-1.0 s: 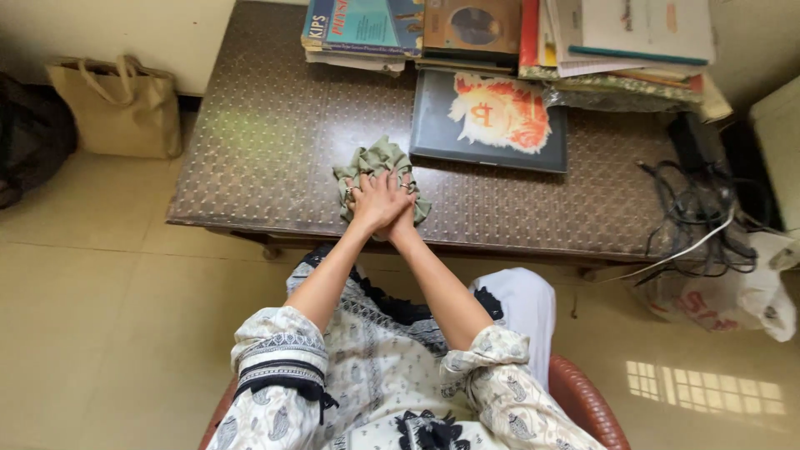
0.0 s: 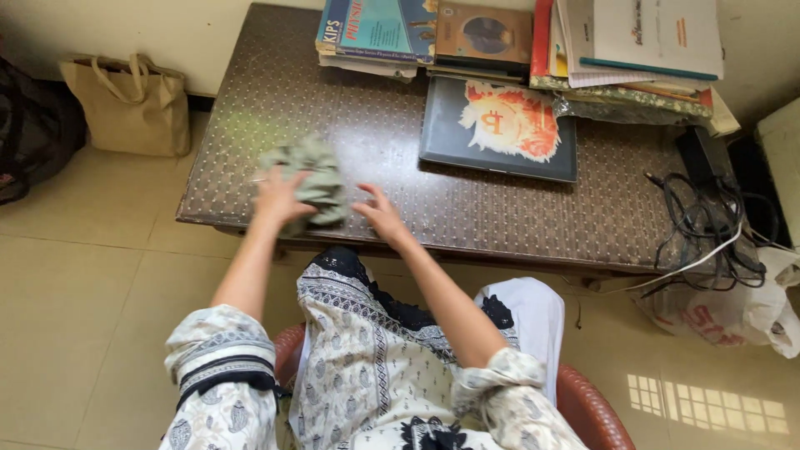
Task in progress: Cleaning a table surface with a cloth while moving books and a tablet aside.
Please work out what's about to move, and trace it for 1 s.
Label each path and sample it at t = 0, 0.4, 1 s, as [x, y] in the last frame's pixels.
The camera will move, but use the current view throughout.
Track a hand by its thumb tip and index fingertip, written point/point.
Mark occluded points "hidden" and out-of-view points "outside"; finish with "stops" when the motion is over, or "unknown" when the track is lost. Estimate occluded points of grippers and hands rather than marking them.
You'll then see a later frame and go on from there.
crumpled olive green cloth: [304, 183] [225, 180] [395, 162]
left hand: [316, 215]/[306, 171] [245, 205]/[227, 171] [425, 192]/[410, 155]
right hand: [353, 205]/[357, 186] [429, 225]/[435, 199] [424, 224]/[432, 199]

